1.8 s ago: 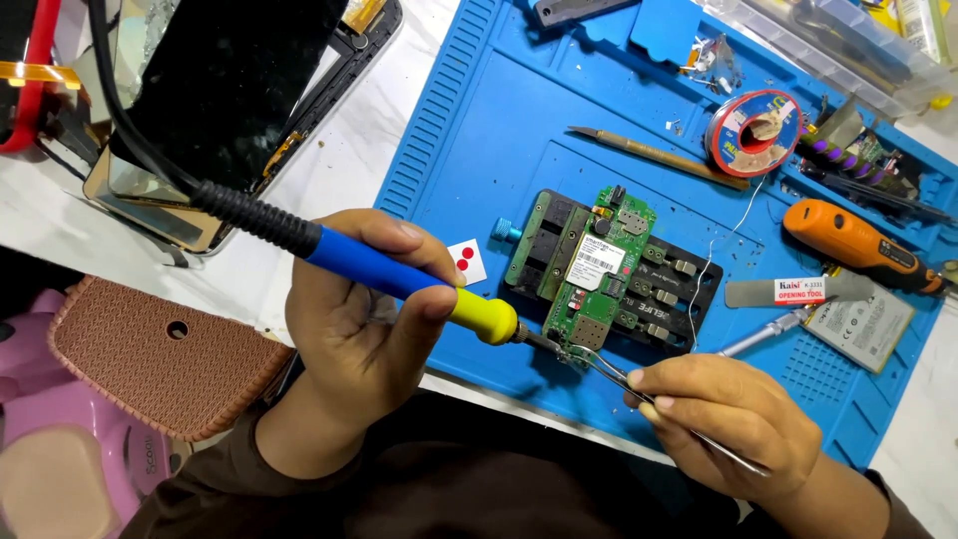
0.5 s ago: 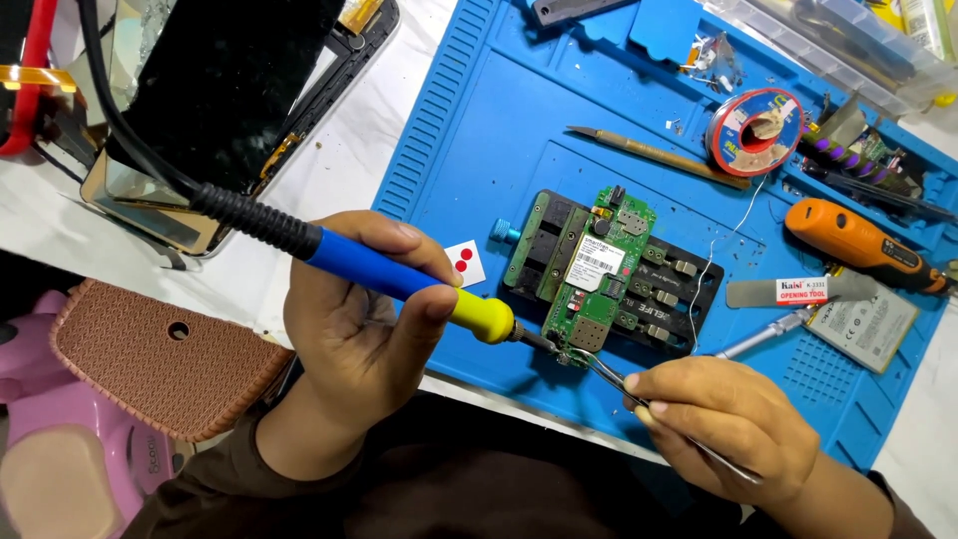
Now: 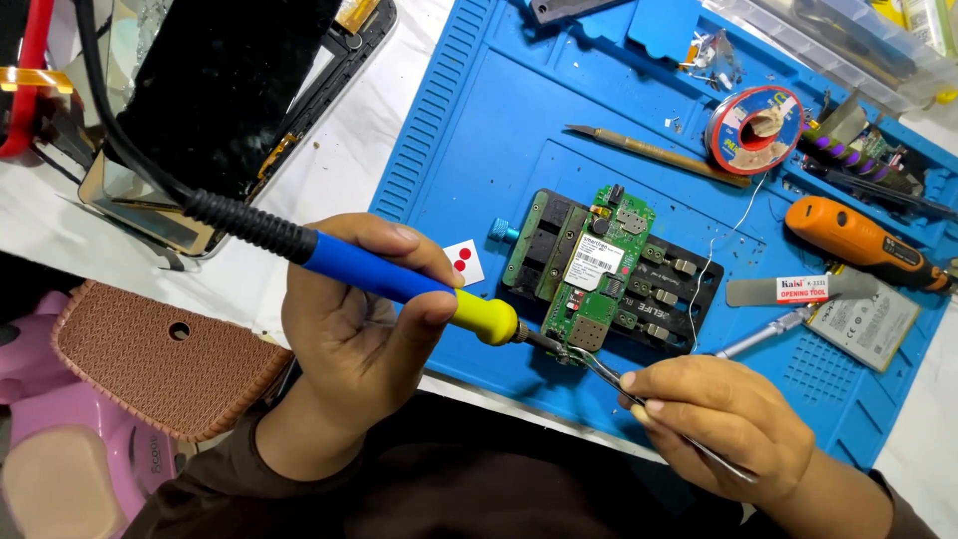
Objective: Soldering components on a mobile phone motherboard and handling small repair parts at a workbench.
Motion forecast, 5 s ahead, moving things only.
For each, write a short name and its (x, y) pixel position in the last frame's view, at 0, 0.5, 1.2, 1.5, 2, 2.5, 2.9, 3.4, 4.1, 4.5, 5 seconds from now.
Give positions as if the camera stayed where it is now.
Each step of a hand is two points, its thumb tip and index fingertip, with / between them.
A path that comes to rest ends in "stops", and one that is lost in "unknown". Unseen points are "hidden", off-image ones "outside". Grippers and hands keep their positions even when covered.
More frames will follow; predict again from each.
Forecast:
right hand: (636, 418)/(648, 406) (641, 416)/(653, 404) (655, 419)/(667, 403) (641, 417)/(653, 405) (635, 415)/(650, 402) (635, 415)/(649, 404) (639, 413)/(656, 400) (636, 416)/(650, 405) (636, 414)/(650, 401) (635, 415)/(650, 402) (655, 417)/(667, 406)

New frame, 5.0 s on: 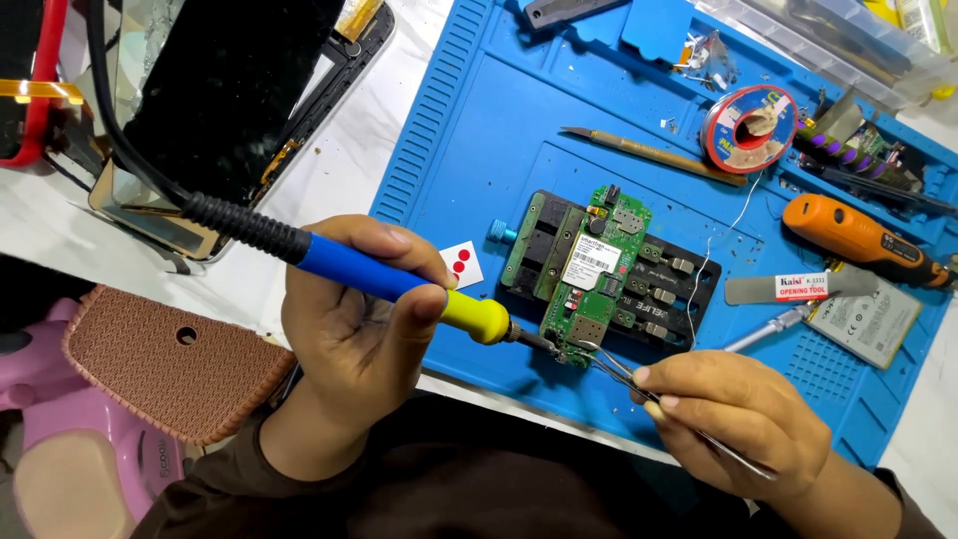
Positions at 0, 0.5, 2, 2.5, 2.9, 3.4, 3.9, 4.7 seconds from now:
blue and yellow soldering iron: (356, 271) (363, 269) (366, 272) (368, 269) (371, 270) (370, 272) (376, 268) (362, 268)
left hand: (429, 293)/(392, 253) (431, 295)/(399, 253) (435, 300)/(402, 252) (438, 298)/(404, 252) (439, 301)/(405, 254) (438, 298)/(404, 252) (441, 298)/(412, 249) (433, 294)/(400, 248)

